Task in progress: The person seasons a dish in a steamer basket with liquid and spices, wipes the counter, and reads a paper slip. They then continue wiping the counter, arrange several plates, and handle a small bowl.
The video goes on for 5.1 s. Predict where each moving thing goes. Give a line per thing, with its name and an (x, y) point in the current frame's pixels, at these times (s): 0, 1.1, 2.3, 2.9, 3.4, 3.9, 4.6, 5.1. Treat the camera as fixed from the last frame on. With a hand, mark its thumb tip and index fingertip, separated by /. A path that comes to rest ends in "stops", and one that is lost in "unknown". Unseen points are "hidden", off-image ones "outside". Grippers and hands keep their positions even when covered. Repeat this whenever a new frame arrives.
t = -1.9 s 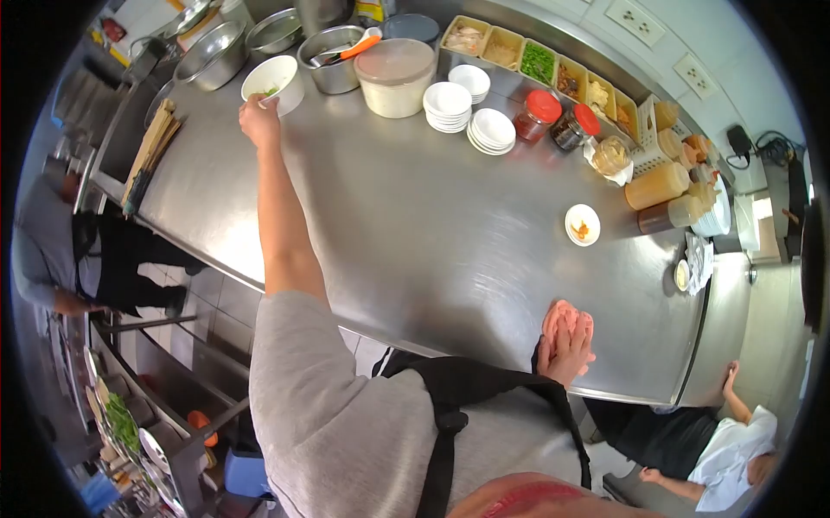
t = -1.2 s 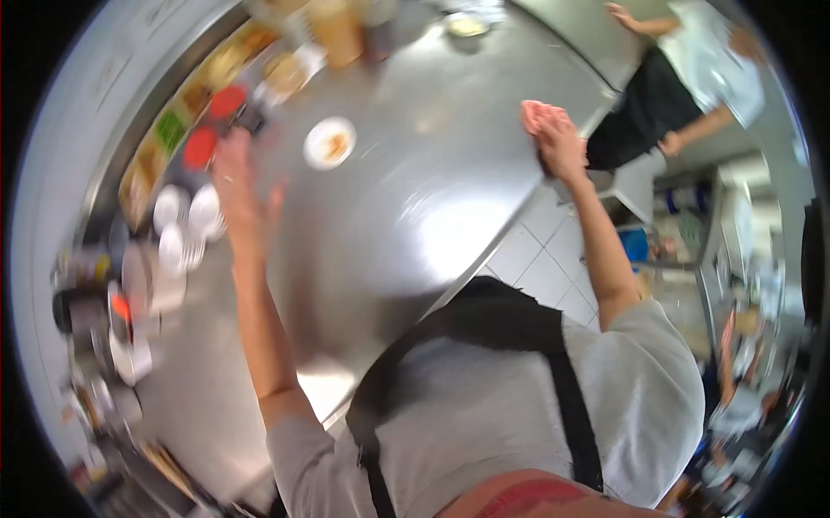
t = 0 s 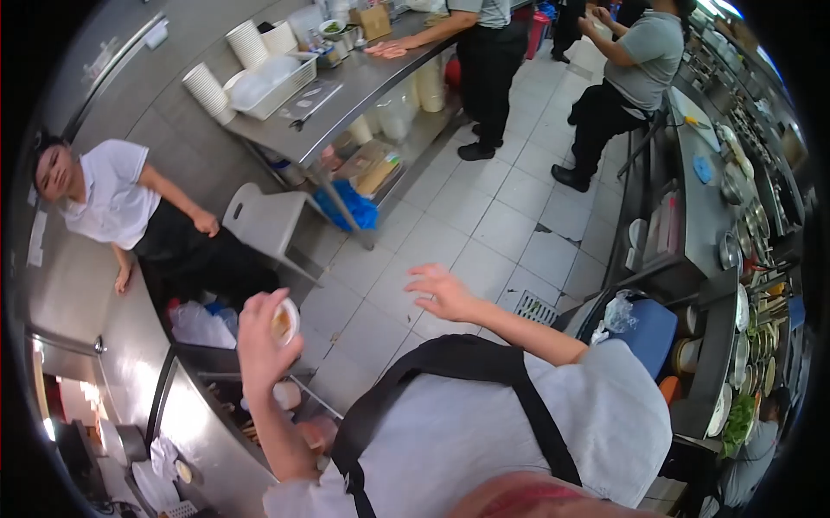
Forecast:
small white dish with orange sauce: (284, 321) (460, 89) outside outside stops
squeeze bottle of dark sauce: outside outside outside outside outside outside (178, 505) (178, 505)
left hand: (295, 334)/(283, 291) (458, 103)/(468, 81) outside outside outside outside outside outside
right hand: (418, 301)/(408, 288) (510, 174)/(511, 167) (341, 350)/(330, 353) (211, 452)/(213, 455) (251, 511)/(254, 516) outside (174, 508)/(153, 498) (234, 514)/outside

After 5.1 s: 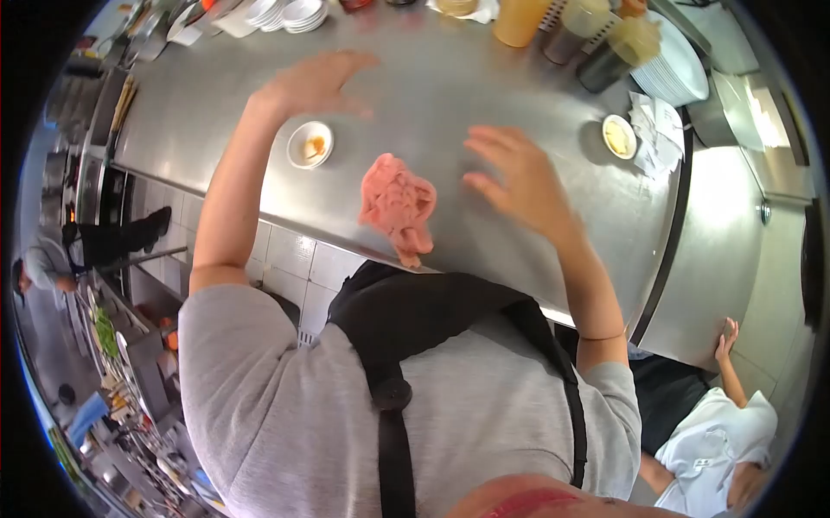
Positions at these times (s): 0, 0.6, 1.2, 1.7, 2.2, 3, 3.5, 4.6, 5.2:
pink cleaning cloth: (397, 205) (527, 92) (435, 177) (437, 180) (442, 165) (446, 133) stops
small white dish with orange sauce: (310, 145) (314, 145) (304, 42) (319, 21) (280, 39) (446, 264) (408, 493) (377, 349) (371, 123)
stack of small white dishes: (303, 13) (303, 13) (303, 13) outside stops
left hand: (364, 106)/(376, 52) (315, 164)/(337, 126) (301, 55)/(315, 28) (314, 34)/(331, 9) (277, 53)/(289, 26) (430, 258)/(488, 269) (403, 478)/(429, 501) (363, 348)/(416, 351) (366, 138)/(404, 119)
right hand: (469, 176)/(470, 144) (521, 84)/(526, 74) (418, 191)/(427, 167) (421, 195)/(430, 169) (432, 178)/(440, 152) (439, 407)/(459, 422) (342, 394)/(347, 399) (379, 382)/(384, 384) (510, 303)/(523, 302)

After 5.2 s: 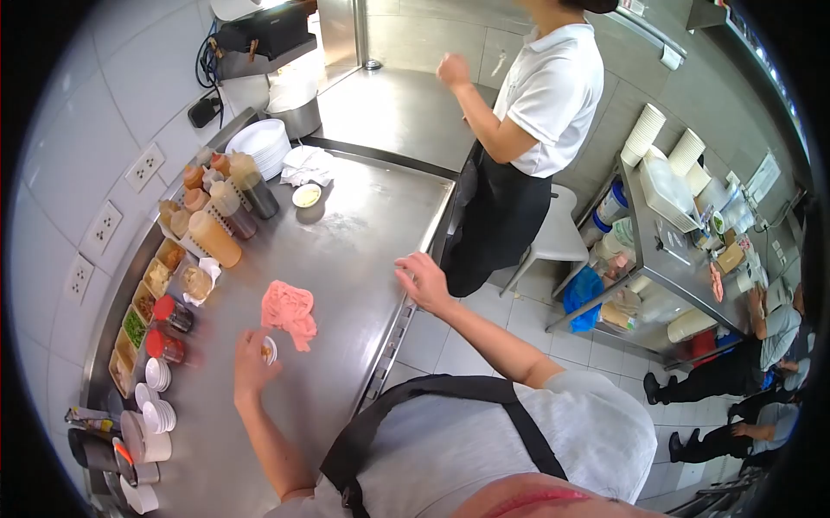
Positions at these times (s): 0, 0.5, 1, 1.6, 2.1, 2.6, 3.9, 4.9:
small white dish with orange sauce: (266, 351) (249, 364) (241, 368) stops
large white plate: hidden hidden hidden hidden hidden (258, 137) (258, 135) (279, 114)
left hand: (276, 360)/(268, 328) (260, 374)/(244, 345) (278, 335)/(259, 309) (298, 297)/(290, 292) (296, 173)/(287, 161) (267, 159)/(262, 156) (254, 135)/(255, 141) (266, 131)/(269, 130)
right hand: (400, 270)/(400, 260) (370, 280)/(367, 270) (370, 288)/(366, 280) (344, 156)/(343, 155) (359, 218)/(360, 217) (392, 230)/(391, 229) stops

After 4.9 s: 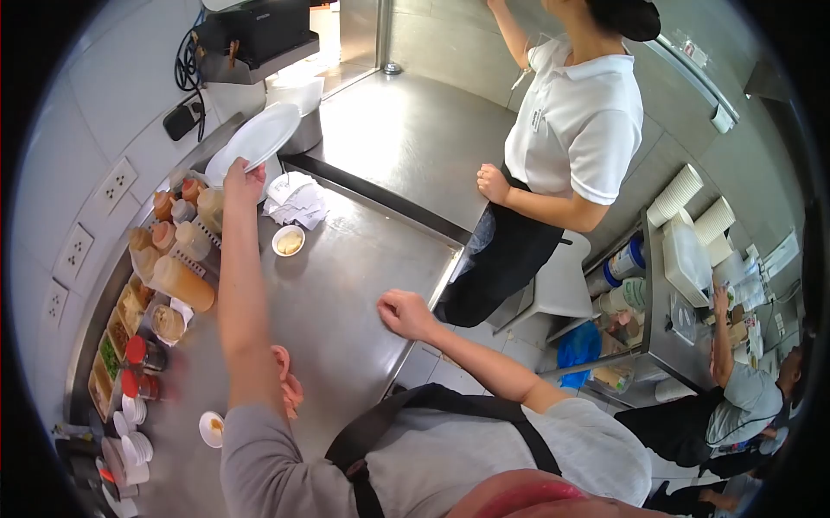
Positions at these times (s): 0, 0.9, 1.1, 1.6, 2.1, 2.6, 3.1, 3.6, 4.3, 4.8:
large white plate: (261, 139) (337, 392) (340, 429) (375, 499) (284, 517) (229, 507) (209, 499) (199, 502) stops
large white plate: (262, 141) (347, 363) (349, 394) (379, 470) (246, 511) outside outside stops
large white plate: hidden (222, 183) (222, 183) (222, 183) (222, 183) (222, 183) (222, 183) (234, 172) (246, 161) (256, 144)
left hand: (246, 156)/(250, 154) (298, 407)/(305, 388) (296, 447)/(306, 425) (322, 514)/(347, 493) outside outside outside (194, 508)/(176, 508) (267, 485)/(254, 479) (257, 483)/(245, 479)
right hand: (382, 305)/(384, 305) (385, 392)/(392, 373) (391, 421)/(394, 394) (413, 487)/(413, 460) (298, 508)/(297, 495) (229, 498)/(227, 486) (213, 488)/(211, 476) (238, 243)/(245, 244) (261, 154)/(276, 150) (272, 121)/(272, 121)

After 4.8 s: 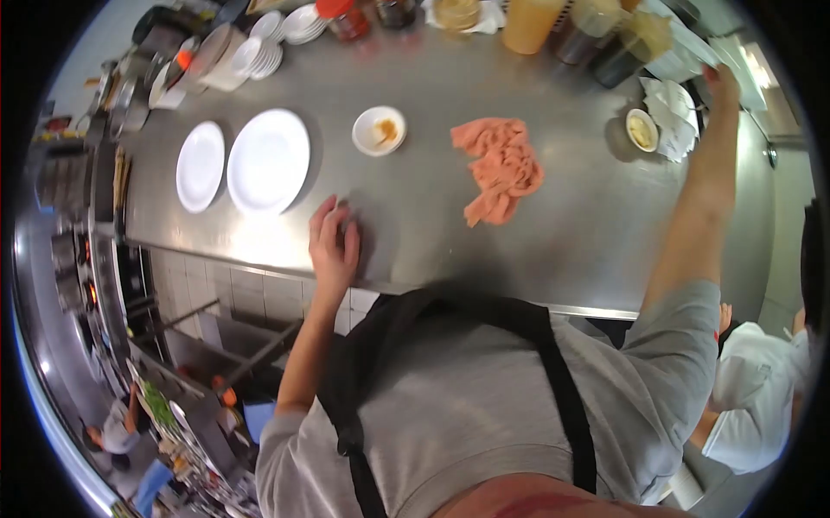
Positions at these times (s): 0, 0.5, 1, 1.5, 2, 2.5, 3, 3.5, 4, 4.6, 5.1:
pink cleaning cloth: (499, 166) (499, 166) (499, 166) (499, 166) (499, 166) (497, 164) (497, 115) (677, 223) (500, 237) (226, 264) (167, 218)
large white plate: (687, 43) (755, 137) (455, 231) (357, 206) (334, 191) stops
left hand: (349, 220)/(345, 204) (367, 141)/(363, 112) (240, 152)/(227, 135) (223, 138)/(217, 126) (247, 72)/(253, 61) (220, 80)/(230, 76) (284, 164)/(289, 138) (289, 180)/(285, 154) (202, 192)/(199, 187) (154, 223)/(143, 222) (129, 247)/(125, 241)
right hand: (714, 57)/(711, 55) (783, 176)/(778, 170) (529, 218)/(539, 201) (400, 189)/(408, 176) (405, 187)/(419, 176) (508, 176)/(524, 157) (498, 132)/(516, 115) (681, 221)/(689, 223) (474, 242)/(491, 239) (209, 265)/(207, 253) (154, 216)/(157, 213)

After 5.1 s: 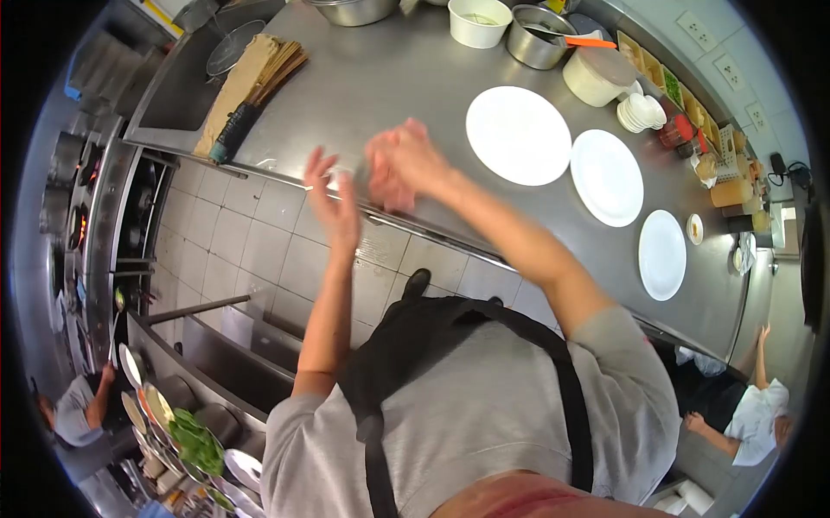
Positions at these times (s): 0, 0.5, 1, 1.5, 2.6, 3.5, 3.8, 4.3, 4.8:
pink cleaning cloth: (393, 168) (313, 156) (492, 235) (670, 334) (684, 316) stops
left hand: (339, 172)/(330, 155) (243, 159)/(245, 148) (489, 166)/(497, 151) (596, 237)/(612, 216) (630, 116)/(649, 105) (667, 122)/(655, 86) (652, 111)/(642, 77) (650, 157)/(642, 128) (583, 233)/(578, 187)
right hand: (392, 152)/(388, 151) (309, 162)/(308, 153) (488, 257)/(480, 249) (681, 331)/(689, 320) (670, 292)/(673, 293) (669, 295)/(672, 294) (670, 295)/(672, 294) (665, 292)/(676, 287) (661, 294)/(677, 283)

